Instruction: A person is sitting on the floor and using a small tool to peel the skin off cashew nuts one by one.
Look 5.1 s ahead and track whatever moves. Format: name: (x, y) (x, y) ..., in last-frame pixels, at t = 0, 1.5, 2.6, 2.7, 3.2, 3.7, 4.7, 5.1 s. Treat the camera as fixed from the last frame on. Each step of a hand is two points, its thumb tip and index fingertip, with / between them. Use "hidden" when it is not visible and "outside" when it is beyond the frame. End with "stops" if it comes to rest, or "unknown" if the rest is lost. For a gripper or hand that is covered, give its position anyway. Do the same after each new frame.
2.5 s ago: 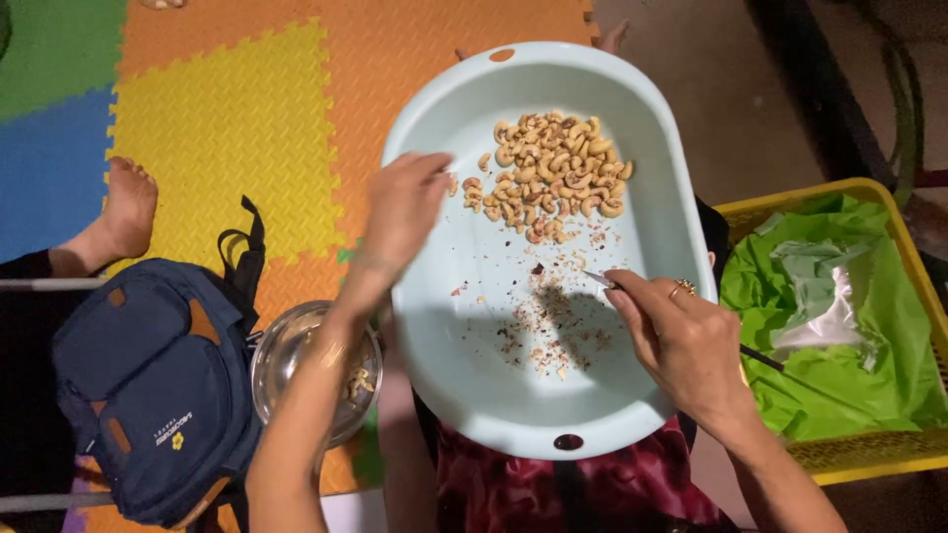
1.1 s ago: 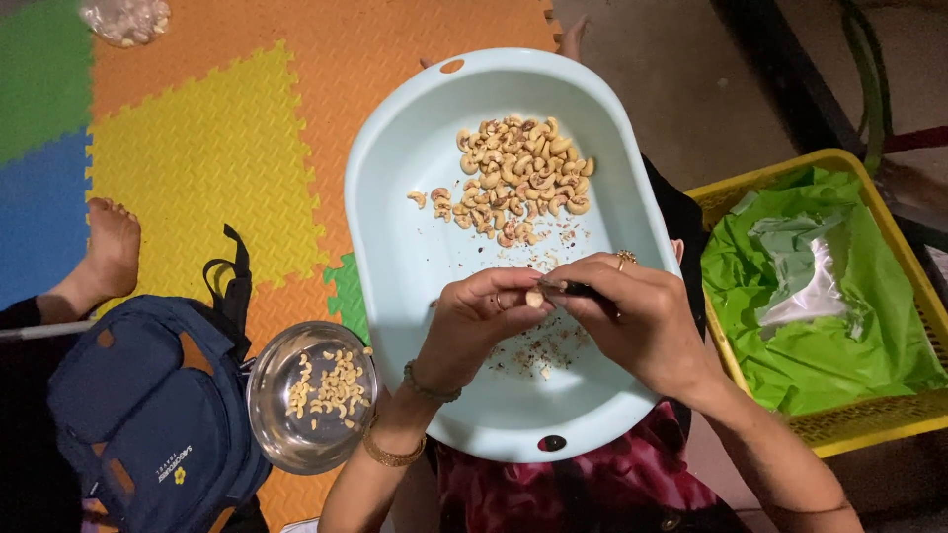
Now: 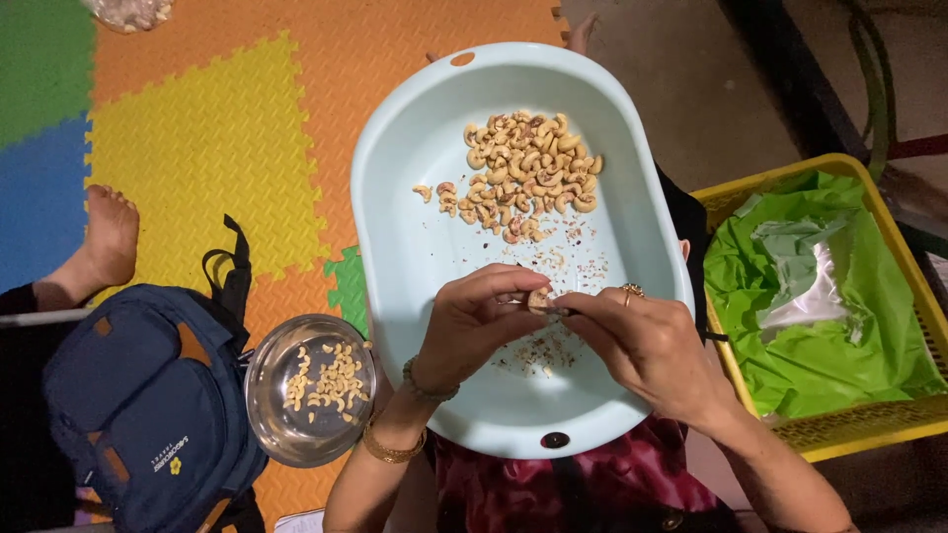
small black-handled peeling knife: (563, 308) (568, 309) (576, 297) stops
right hand: (574, 320)/(555, 308) (579, 306)/(572, 301) (580, 300)/(562, 293) (582, 302)/(568, 294) (585, 303)/(571, 300) (590, 304)/(577, 294) (573, 301)/(552, 296) (589, 310)/(579, 296)

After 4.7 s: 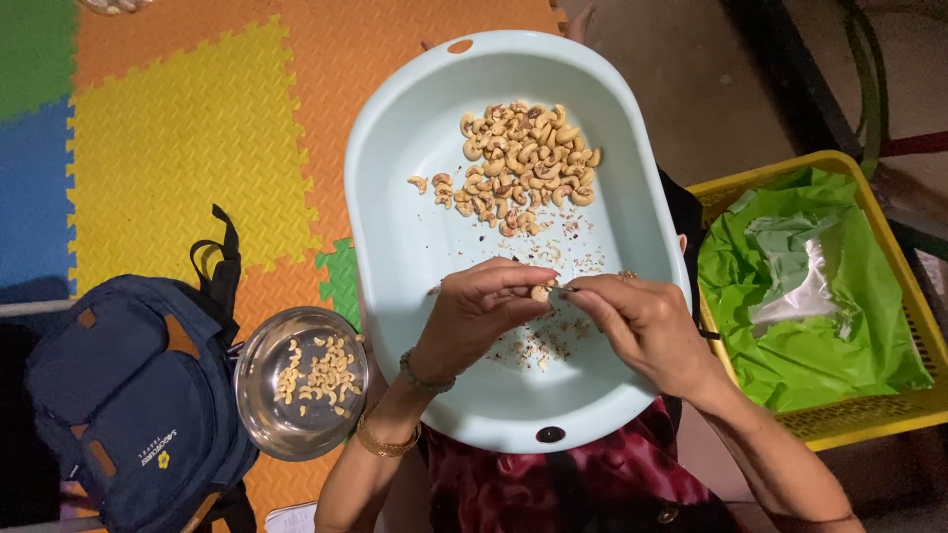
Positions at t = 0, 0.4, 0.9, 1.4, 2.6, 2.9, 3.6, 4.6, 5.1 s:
right hand: (573, 293)/(552, 288) (588, 302)/(578, 288) (575, 300)/(568, 290) (568, 294)/(561, 282) (568, 298)/(562, 286) (565, 296)/(561, 281) (571, 294)/(557, 285) (570, 294)/(563, 285) (577, 300)/(568, 286)

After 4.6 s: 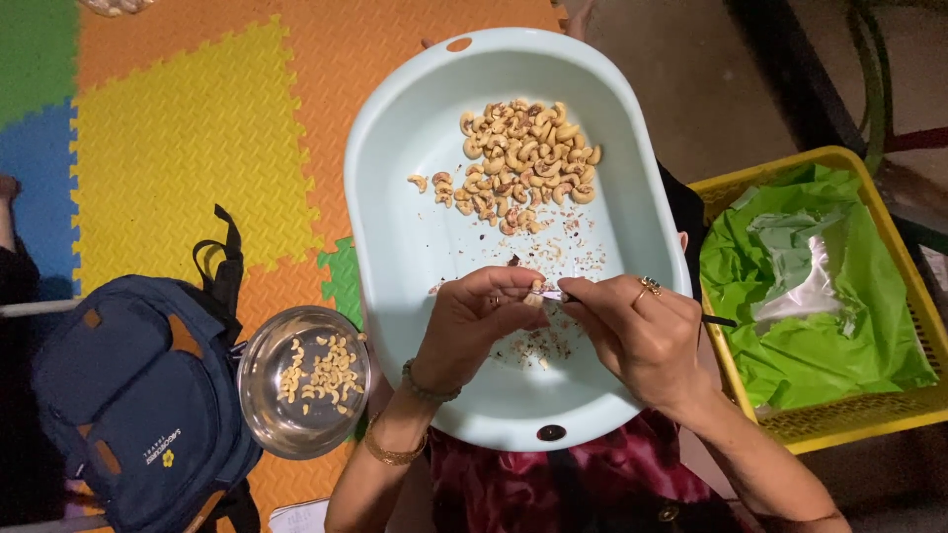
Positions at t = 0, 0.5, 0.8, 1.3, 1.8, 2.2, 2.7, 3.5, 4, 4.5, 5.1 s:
left hand: (537, 312)/(540, 280) (526, 307)/(540, 281) (527, 305)/(538, 275) (527, 305)/(542, 278) (528, 308)/(544, 284) (523, 306)/(542, 281) (522, 300)/(542, 278) (522, 290)/(538, 263) stops

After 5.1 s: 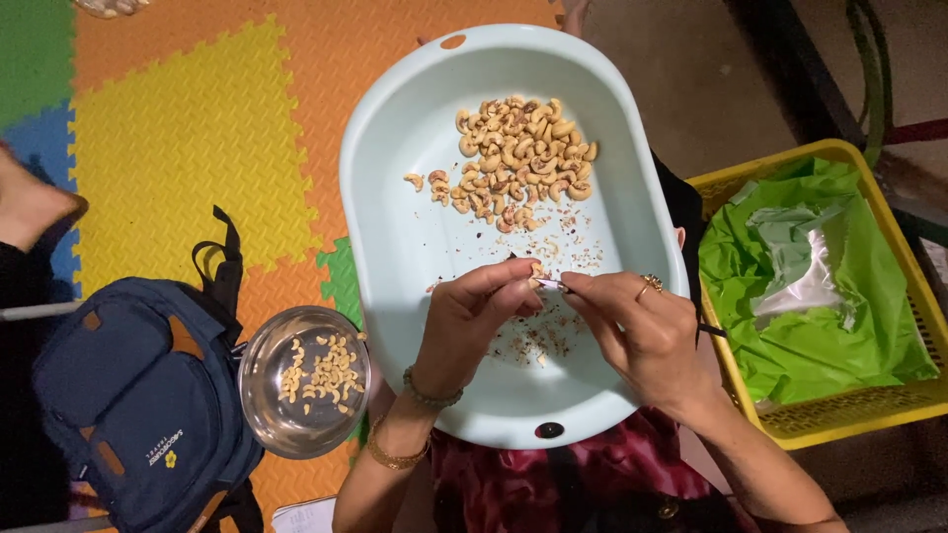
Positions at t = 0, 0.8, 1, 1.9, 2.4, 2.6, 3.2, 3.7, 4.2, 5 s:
small black-handled peeling knife: (561, 286) (563, 285) (559, 285) (566, 288) (560, 284) (571, 276) (599, 282) (607, 270) (602, 273) (576, 289)
cashew nut: (535, 275) (532, 277) (530, 276) (532, 284) (529, 285) (539, 293) (557, 297) (561, 281) (563, 290) (545, 278)
left hand: (522, 288)/(533, 263) (528, 291)/(535, 260) (528, 291)/(534, 263) (533, 297)/(535, 270) (528, 300)/(527, 274) (536, 304)/(541, 281) (559, 312)/(559, 286) (558, 291)/(565, 270) (560, 303)/(570, 281) (549, 294)/(541, 268)
right hand: (568, 290)/(559, 280) (570, 289)/(566, 289) (567, 291)/(564, 286) (574, 292)/(570, 287) (570, 288)/(562, 284) (579, 286)/(567, 276) (575, 294)/(559, 281) (581, 285)/(570, 275) (578, 284)/(565, 278) (590, 299)/(573, 287)

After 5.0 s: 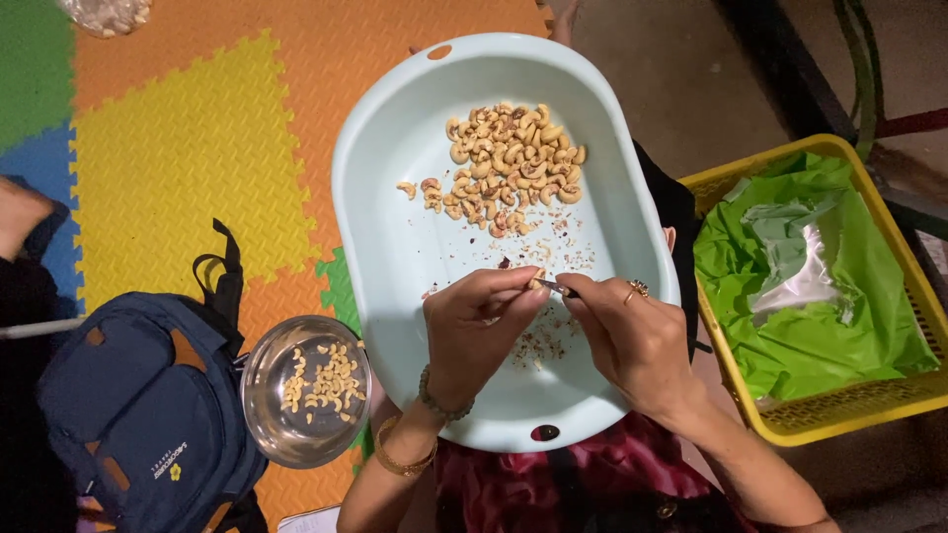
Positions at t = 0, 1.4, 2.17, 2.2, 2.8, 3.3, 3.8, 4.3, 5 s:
cashew nut: (535, 280) (531, 282) (532, 281) (532, 281) (533, 286) (529, 287) (528, 286) (415, 283) hidden
left hand: (538, 296)/(530, 270) (534, 298)/(537, 262) (530, 297)/(539, 265) (530, 297)/(539, 265) (534, 301)/(534, 269) (531, 301)/(538, 270) (529, 301)/(535, 270) (417, 295)/(403, 277) (310, 267)/(304, 273)

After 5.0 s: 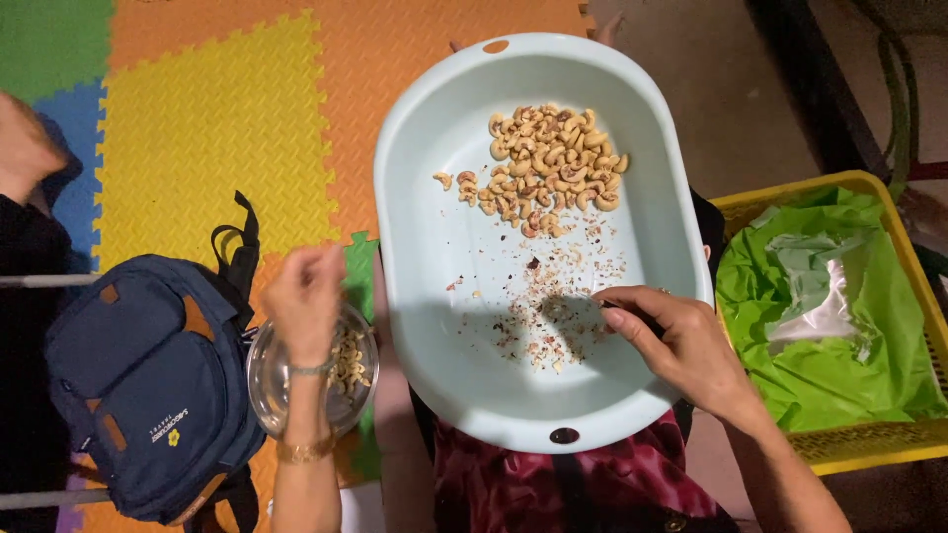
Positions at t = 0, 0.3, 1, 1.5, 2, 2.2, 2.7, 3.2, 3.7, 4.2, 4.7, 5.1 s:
small black-handled peeling knife: (610, 303) (615, 306) (621, 299) (592, 280) (588, 292) (594, 293) (588, 293) (578, 289) (586, 290) (579, 294) (578, 289) (596, 291)
cashew nut: hidden hidden (532, 194) (555, 259) (558, 269) (554, 269) (556, 278) (550, 279) (548, 277) (555, 284) (552, 277) (550, 277)
left hand: (342, 247)/(334, 253) (485, 165)/(492, 160) (528, 197)/(532, 183) (542, 251)/(562, 228) (565, 299)/(574, 246) (559, 298)/(568, 245) (561, 311)/(568, 260) (561, 314)/(563, 263) (563, 309)/(562, 258) (562, 313)/(566, 262) (570, 312)/(566, 261) (561, 311)/(561, 264)
right hand: (610, 313)/(594, 297) (614, 315)/(597, 299) (619, 308)/(601, 289) (600, 292)/(582, 271) (593, 301)/(576, 280) (603, 304)/(586, 282) (594, 304)/(577, 280) (582, 292)/(572, 282) (599, 300)/(586, 283) (586, 301)/(573, 287) (590, 287)/(581, 282) (604, 298)/(592, 286)

